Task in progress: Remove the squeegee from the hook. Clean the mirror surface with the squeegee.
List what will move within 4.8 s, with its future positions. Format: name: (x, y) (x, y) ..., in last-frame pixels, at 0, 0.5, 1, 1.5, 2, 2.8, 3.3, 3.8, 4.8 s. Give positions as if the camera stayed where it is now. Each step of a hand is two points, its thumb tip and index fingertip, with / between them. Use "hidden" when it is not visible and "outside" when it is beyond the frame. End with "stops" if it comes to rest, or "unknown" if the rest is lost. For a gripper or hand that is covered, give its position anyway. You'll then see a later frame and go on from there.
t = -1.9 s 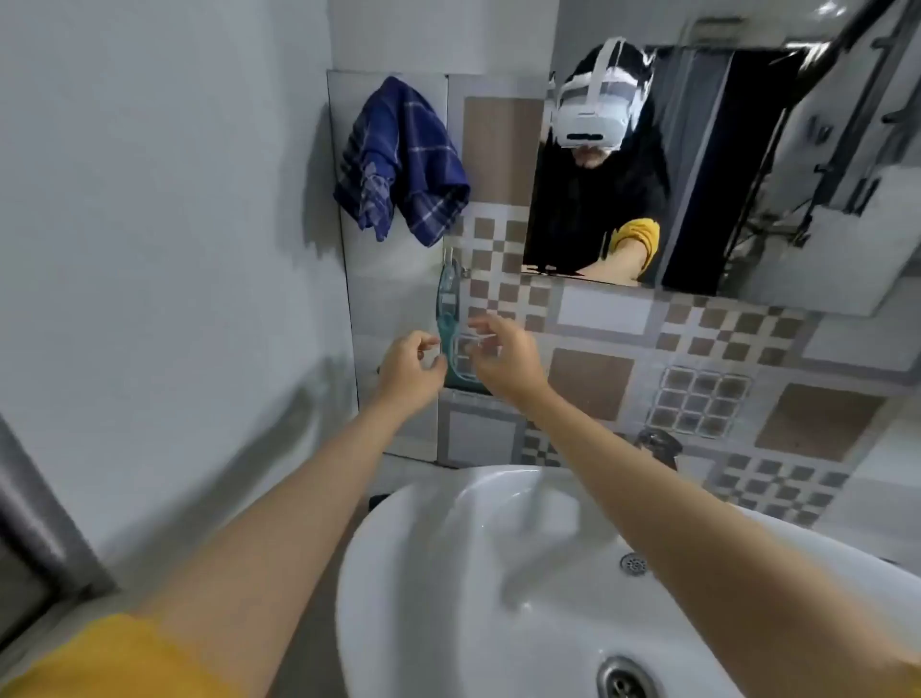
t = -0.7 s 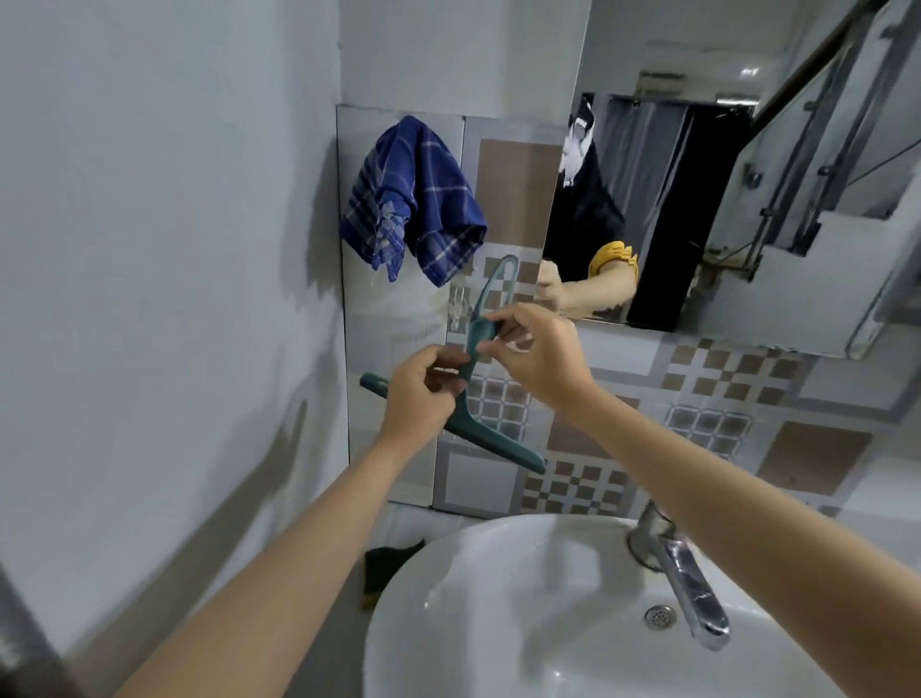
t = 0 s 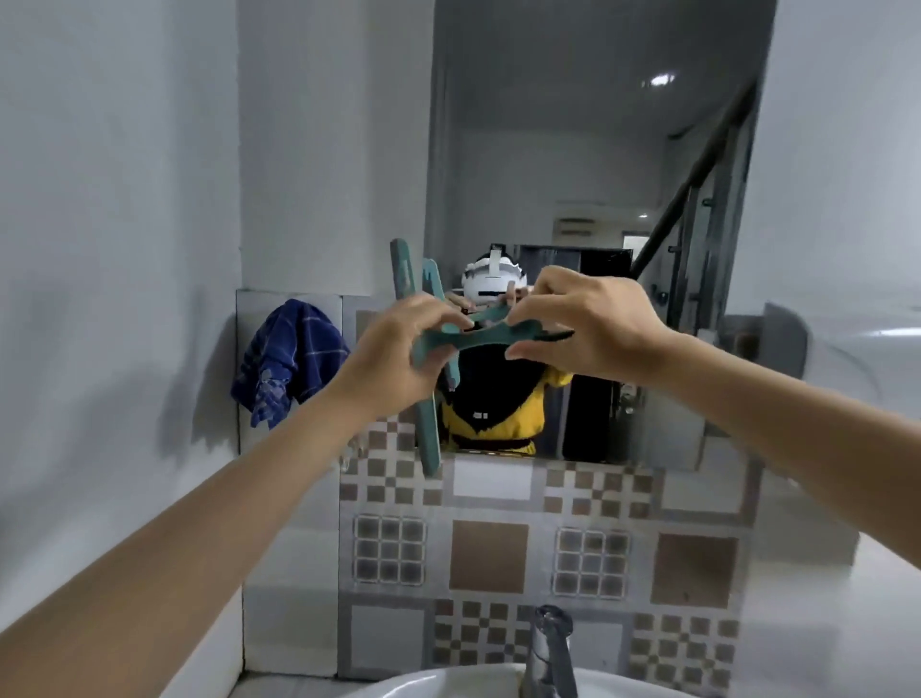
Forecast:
teal squeegee: (453, 341) (526, 143) (482, 59) (477, 52) (509, 58) (734, 64) (715, 116) (590, 155) (528, 172)
left hand: (452, 354)/(467, 327) (439, 306)/(429, 243) (438, 309)/(434, 230) stops
right hand: (511, 355)/(512, 325) (564, 146)/(564, 128) (512, 59)/(518, 34) (504, 48)/(512, 25) (536, 64)/(546, 40) (779, 86)/(795, 86) (716, 142)/(726, 139) (575, 188)/(588, 191) (553, 221)/(568, 192)

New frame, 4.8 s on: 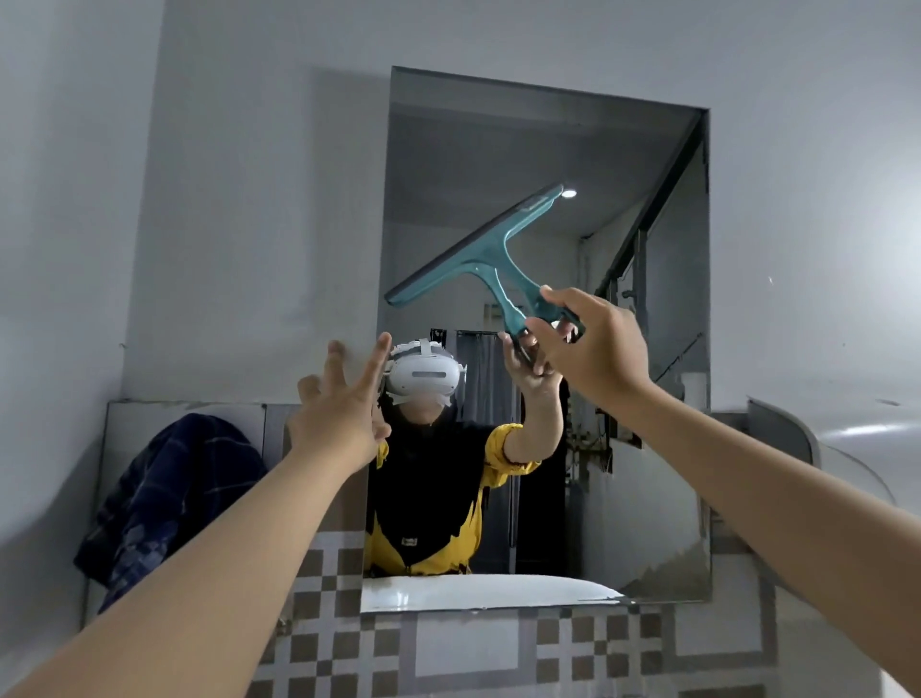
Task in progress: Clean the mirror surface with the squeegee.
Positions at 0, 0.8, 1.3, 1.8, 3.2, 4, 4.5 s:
teal squeegee: (501, 262) (632, 286) (680, 323) (603, 343) (544, 353) (654, 407) (637, 446)
left hand: (376, 423)/(376, 338) (381, 423)/(373, 340) (381, 424)/(375, 338) (385, 499)/(391, 389) (380, 514)/(379, 406) (383, 507)/(381, 402) (392, 505)/(380, 400)
right hand: (531, 316)/(544, 285) (672, 342)/(679, 314) (683, 374)/(698, 372) (583, 371)/(604, 374) (583, 418)/(593, 386) (679, 487)/(695, 464) (607, 483)/(632, 492)

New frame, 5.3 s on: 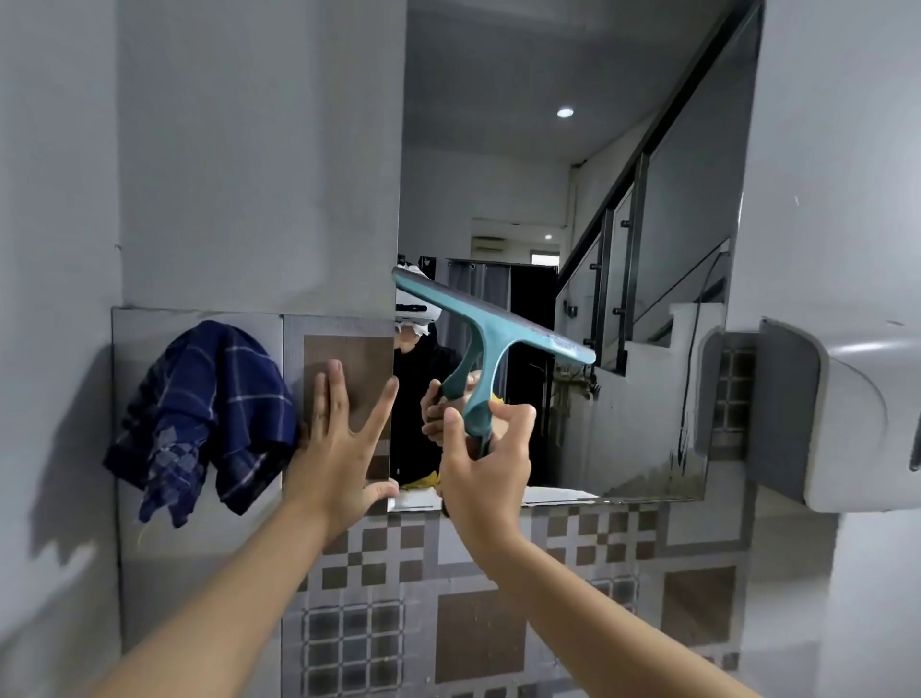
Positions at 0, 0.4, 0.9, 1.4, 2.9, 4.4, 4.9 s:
teal squeegee: (492, 350) (520, 342) (615, 369) (699, 418) (492, 431) (672, 498) (655, 512)
left hand: (404, 483)/(387, 376) (403, 481)/(389, 373) (403, 486)/(388, 374) (401, 488)/(386, 374) (395, 508)/(382, 438) stops
right hand: (448, 411)/(479, 410) (517, 423)/(539, 408) (638, 445)/(653, 420) (710, 489)/(731, 475) (471, 503)/(497, 497) (680, 575)/(697, 564) (634, 559)/(652, 566)

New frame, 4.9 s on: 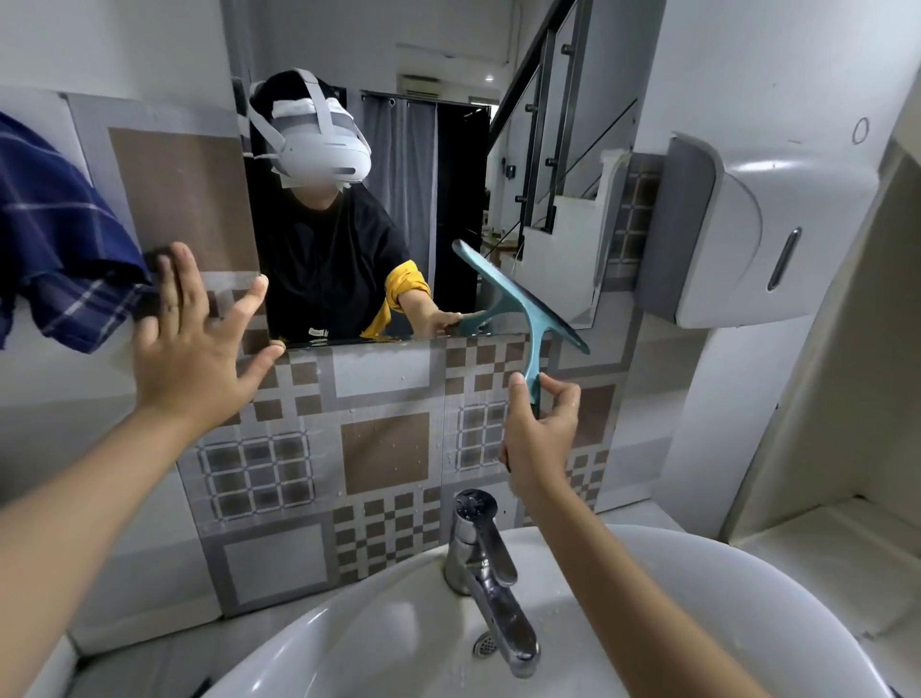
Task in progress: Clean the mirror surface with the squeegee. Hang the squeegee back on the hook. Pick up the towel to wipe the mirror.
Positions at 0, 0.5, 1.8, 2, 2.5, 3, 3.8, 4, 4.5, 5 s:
teal squeegee: (537, 328) (448, 345) (368, 412) (334, 441) (236, 461) (160, 462) (191, 473) stops
blue plaid towel: (60, 237) (60, 237) (60, 237) (60, 237) (60, 237) (60, 237) (60, 237) (60, 237) (26, 210) outside
left hand: (275, 341)/(250, 275) (269, 342)/(251, 268) (287, 373)/(285, 315) (331, 412)/(338, 388) (222, 482)/(232, 464) (151, 460)/(142, 414) (93, 390)/(59, 346) (37, 268)/outside outside unknown
right hand: (517, 375)/(532, 380) (407, 390)/(426, 398) (363, 481)/(390, 457) (364, 500)/(371, 459) (316, 416)/(315, 364) (150, 366)/(175, 310) (100, 227)/(106, 211) outside/(23, 105) outside outside

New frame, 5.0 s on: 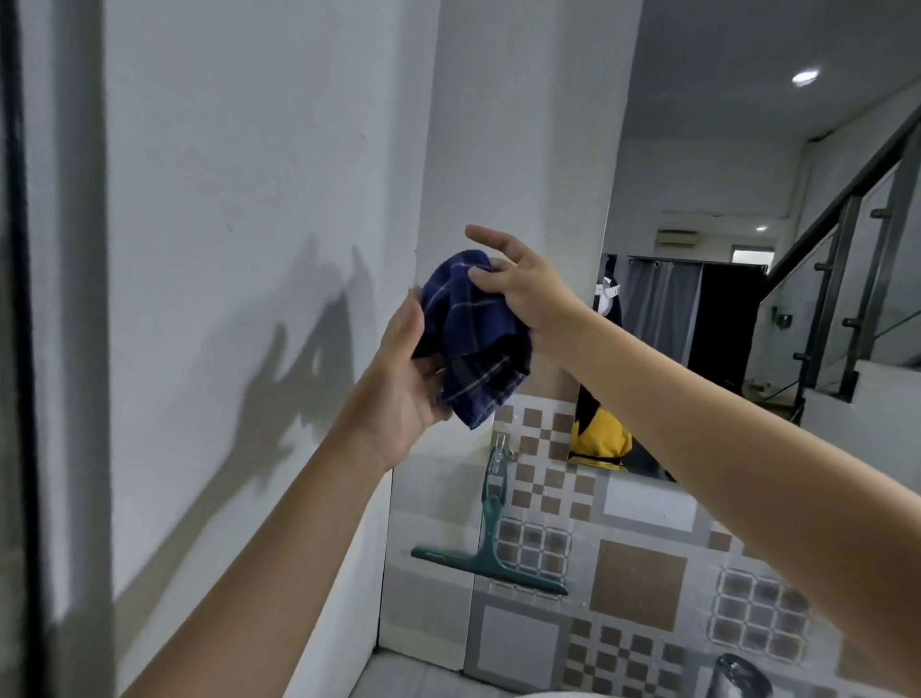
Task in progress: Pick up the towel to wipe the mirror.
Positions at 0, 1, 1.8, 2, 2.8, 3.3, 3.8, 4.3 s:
blue plaid towel: (472, 335) (843, 501) outside outside outside outside (792, 12) (690, 30)
left hand: (421, 298)/(456, 290) (726, 409)/(709, 385) (855, 422)/(881, 402) (870, 368)/(909, 345) (665, 284)/(637, 177) (611, 298)/(611, 184) stops
right hand: (469, 276)/(462, 236) (833, 438)/(866, 389) outside outside outside (911, 21)/outside (688, 35)/outside (611, 61)/outside

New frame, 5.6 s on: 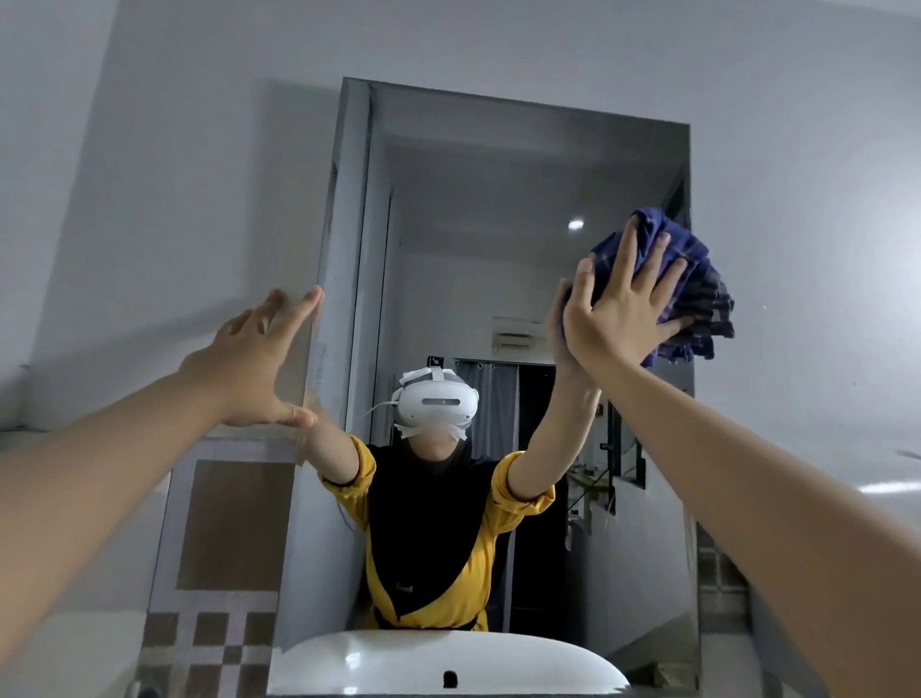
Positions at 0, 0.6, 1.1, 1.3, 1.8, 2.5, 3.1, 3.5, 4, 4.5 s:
blue plaid towel: (659, 285) (474, 260) (385, 263) (420, 280) (638, 324) (556, 372) (369, 332) (407, 375) (606, 392) (634, 455)
left hand: (318, 425)/(316, 280) (317, 425)/(314, 285) (306, 478)/(304, 348) (307, 485)/(306, 349) (309, 486)/(307, 350) (326, 536)/(317, 408) (309, 565)/(297, 445) stops
right hand: (590, 263)/(635, 224) (406, 252)/(420, 197) (334, 297)/(312, 245) (373, 324)/(353, 274) (580, 339)/(586, 290) (488, 368)/(507, 319) (306, 377)/(292, 326) (363, 445)/(336, 398) (552, 434)/(544, 385) (568, 457)/(590, 405)

